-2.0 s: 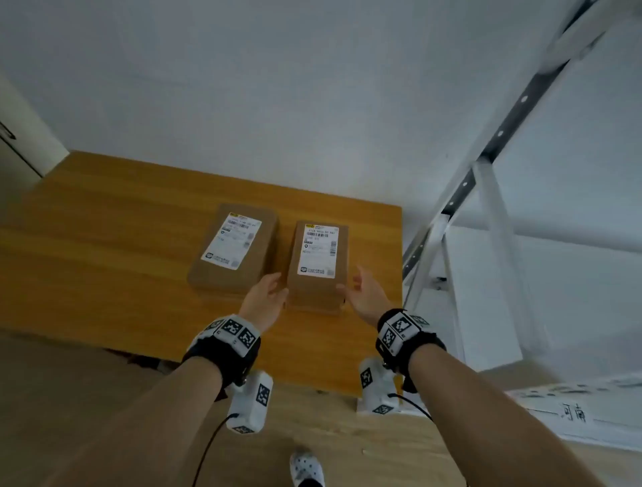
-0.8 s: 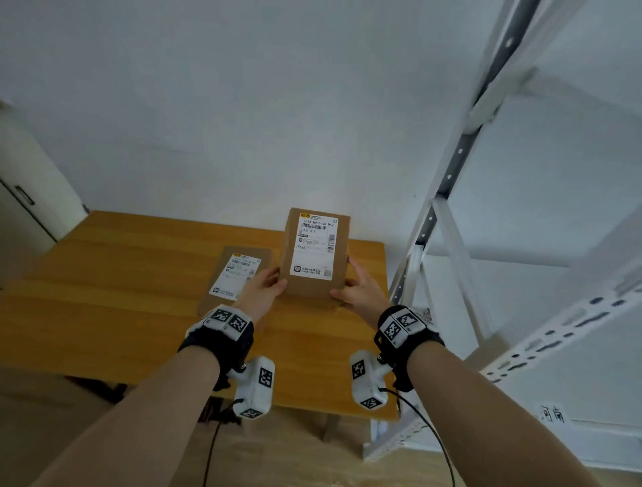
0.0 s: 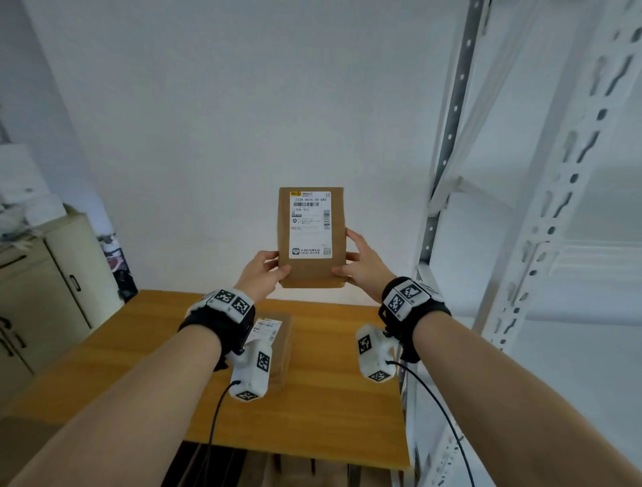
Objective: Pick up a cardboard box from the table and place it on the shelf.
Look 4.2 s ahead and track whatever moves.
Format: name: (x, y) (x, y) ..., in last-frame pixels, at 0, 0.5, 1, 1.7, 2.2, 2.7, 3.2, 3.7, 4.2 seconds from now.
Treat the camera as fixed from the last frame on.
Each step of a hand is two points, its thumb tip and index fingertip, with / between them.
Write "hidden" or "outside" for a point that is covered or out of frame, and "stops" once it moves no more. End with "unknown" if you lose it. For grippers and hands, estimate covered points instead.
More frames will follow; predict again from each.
narrow cardboard box with white label: (312, 237) (320, 251) (402, 278) outside outside outside outside outside outside
left hand: (288, 266)/(278, 255) (290, 288)/(279, 264) (361, 353)/(335, 300) outside outside outside outside/(632, 166) outside/(617, 152) outside
right hand: (334, 274)/(342, 230) (351, 306)/(361, 246) (459, 377)/(464, 273) outside outside outside outside outside outside

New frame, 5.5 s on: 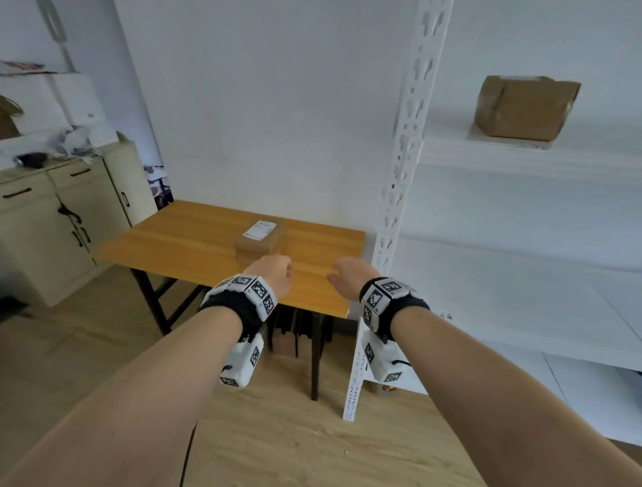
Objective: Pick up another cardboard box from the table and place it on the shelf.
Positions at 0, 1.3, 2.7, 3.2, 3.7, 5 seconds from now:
wider cardboard box with slanted label: (261, 240) (261, 240) (262, 173) (257, 136) (247, 129) (387, 236)
left hand: (292, 270)/(292, 266) (237, 234)/(236, 232) (243, 185)/(243, 178) (238, 156)/(237, 145) (225, 151)/(224, 138) (346, 284)/(340, 245)
right hand: (329, 272)/(335, 271) (264, 235)/(278, 233) (269, 190)/(280, 177) (267, 159)/(277, 139) (258, 156)/(268, 132) (412, 298)/(426, 249)

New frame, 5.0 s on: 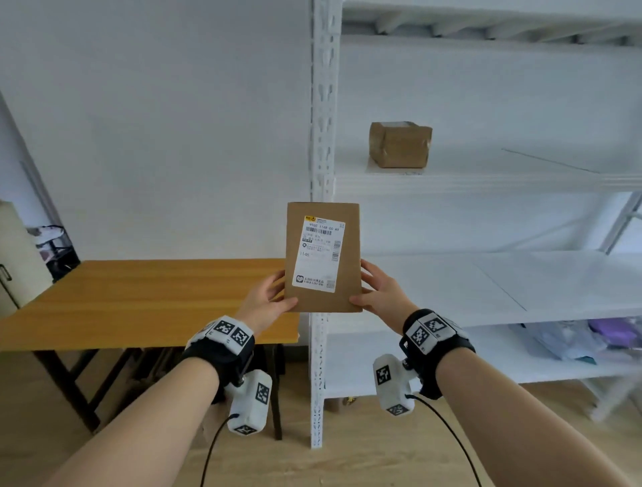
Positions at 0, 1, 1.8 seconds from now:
wider cardboard box with slanted label: (323, 257) (404, 261) (379, 269)
left hand: (297, 304)/(285, 272) (390, 283)/(379, 272) (369, 285)/(361, 279)
right hand: (352, 303)/(354, 262) (426, 280)/(423, 265) (396, 282)/(393, 273)

